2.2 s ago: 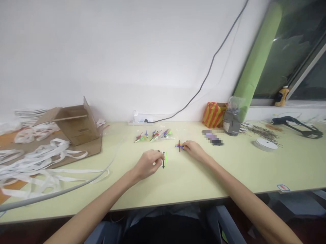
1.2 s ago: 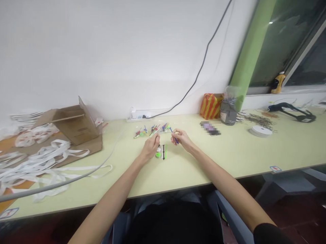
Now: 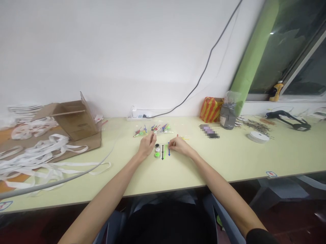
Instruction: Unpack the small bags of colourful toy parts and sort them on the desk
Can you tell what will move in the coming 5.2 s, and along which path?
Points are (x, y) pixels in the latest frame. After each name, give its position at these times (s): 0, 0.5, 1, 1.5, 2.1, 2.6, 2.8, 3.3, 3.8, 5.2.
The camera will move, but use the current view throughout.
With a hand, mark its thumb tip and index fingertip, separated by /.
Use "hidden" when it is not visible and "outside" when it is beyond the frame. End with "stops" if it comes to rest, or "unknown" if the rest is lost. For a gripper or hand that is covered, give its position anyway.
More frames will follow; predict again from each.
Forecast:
blue plastic stick: (169, 151) (163, 153) stops
blue plastic disc: hidden hidden hidden hidden hidden hidden hidden (163, 143) (171, 145) (167, 145)
left hand: (156, 136)/(155, 140) (157, 136)/(156, 140) (157, 136)/(157, 140) (159, 137)/(158, 141) (159, 137)/(158, 141) (160, 137)/(159, 140) (162, 140)/(162, 141) (165, 141)/(163, 142) (154, 135)/(155, 140) (158, 137)/(158, 140)
right hand: (170, 149)/(169, 150) (164, 150)/(163, 150) (166, 150)/(166, 151) (164, 149)/(163, 150) (162, 150)/(162, 150) (164, 142)/(163, 143) (163, 141)/(162, 141) (162, 143)/(162, 142) (173, 145)/(171, 146) (166, 147)/(165, 147)

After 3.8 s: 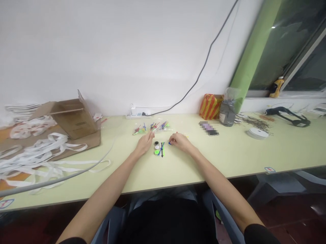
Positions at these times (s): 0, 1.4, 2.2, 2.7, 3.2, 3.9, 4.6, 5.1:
yellow plastic stick: (183, 136) (183, 136) (183, 136) (180, 136) (170, 135) (166, 138) (166, 139) (163, 139)
yellow plastic disc: (179, 136) (179, 136) (179, 136) (178, 136) (168, 133) (165, 137) (163, 137) (160, 136)
left hand: (153, 133)/(154, 138) (156, 135)/(157, 138) (157, 135)/(157, 138) (156, 135)/(157, 137) (162, 138)/(164, 134) (165, 141)/(165, 137) (164, 140)/(163, 143) (161, 138)/(160, 139)
right hand: (172, 143)/(170, 144) (165, 144)/(164, 144) (165, 144)/(163, 142) (184, 137)/(180, 135) (169, 133)/(168, 133) (164, 136)/(166, 137) (166, 139)/(169, 140) (164, 140)/(166, 142)

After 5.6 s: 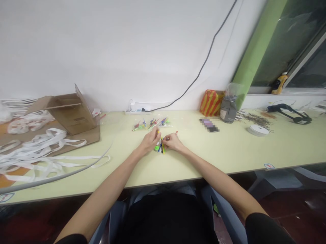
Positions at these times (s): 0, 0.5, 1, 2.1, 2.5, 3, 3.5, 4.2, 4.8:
yellow plastic disc: (158, 131) (159, 131) (162, 132) (168, 143) stops
red plastic stick: (177, 132) (177, 132) hidden hidden hidden (174, 137) (179, 133) (166, 133) (165, 135)
red plastic disc: hidden hidden hidden hidden hidden (176, 135) (180, 132) (163, 132) (162, 134)
left hand: (161, 134)/(160, 134) (161, 133)/(160, 134) (163, 135)/(163, 133) (155, 131)/(153, 140) (158, 135)/(155, 139) (158, 134)/(157, 136) (158, 133)/(159, 132) (166, 137)/(166, 131) (165, 137)/(165, 137)
right hand: (161, 142)/(164, 145) (163, 141)/(164, 144) (165, 130)/(164, 132) (171, 144)/(168, 144) (170, 143)/(167, 141) (179, 135)/(174, 134) (182, 134)/(178, 132) (165, 132)/(167, 132) (164, 133)/(166, 134)

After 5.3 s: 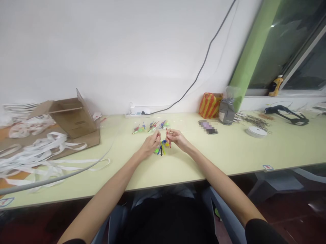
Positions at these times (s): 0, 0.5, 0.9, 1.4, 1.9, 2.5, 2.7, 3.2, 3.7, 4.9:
red plastic stick: (169, 139) (166, 137) (161, 144) (161, 149) stops
red plastic disc: (158, 135) (154, 130) (154, 131) (154, 130) (160, 134) (173, 133) (175, 135) (176, 147) (171, 148) (168, 148)
left hand: (161, 137)/(160, 140) (156, 132)/(156, 133) (156, 133)/(156, 134) (157, 132)/(156, 133) (163, 137)/(163, 135) (151, 134)/(155, 133) (143, 139)/(147, 141) (144, 141)/(147, 143) stops
right hand: (167, 136)/(168, 137) (164, 136)/(166, 140) (159, 144)/(163, 147) (160, 144)/(163, 146) (163, 134)/(163, 134) (173, 133)/(174, 134) (175, 134)/(176, 136) (176, 149)/(177, 149) (171, 150)/(173, 148) (170, 141)/(167, 137)

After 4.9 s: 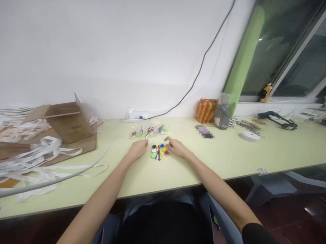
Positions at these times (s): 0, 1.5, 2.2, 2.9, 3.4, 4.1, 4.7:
small clear plastic bag: (162, 129) (162, 129) (164, 130) (168, 127) (169, 123) (164, 114) (188, 113)
right hand: (168, 146)/(165, 142) (169, 144)/(165, 142) (172, 138)/(167, 133) (175, 132)/(173, 121) (176, 131)/(175, 118) (174, 116)/(170, 110) (193, 118)/(190, 109)

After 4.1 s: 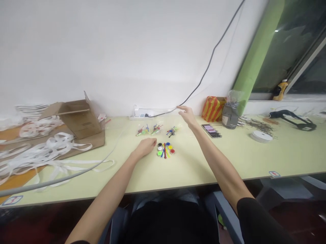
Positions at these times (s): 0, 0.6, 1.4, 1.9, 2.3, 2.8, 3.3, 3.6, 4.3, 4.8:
small clear plastic bag: (170, 111) (195, 110) (189, 128) stops
white plastic stick with disc: hidden hidden (164, 131) (164, 131) (164, 131) (165, 130) (170, 126) (173, 132) (174, 146) (173, 143)
left hand: (151, 145)/(154, 147) (151, 145)/(154, 147) (150, 145)/(153, 147) (151, 145)/(154, 147) (151, 145)/(153, 146) (151, 145)/(154, 147) (165, 144)/(165, 138) (156, 144)/(163, 135) (156, 147)/(162, 134) (155, 147)/(161, 134)
right hand: (180, 113)/(176, 107) (200, 115)/(197, 106) (188, 137)/(189, 132) (184, 137)/(183, 132) (178, 130)/(175, 128) (166, 130)/(164, 130) (171, 122)/(167, 120) (173, 131)/(172, 133) (174, 147)/(176, 150) (173, 144)/(174, 146)

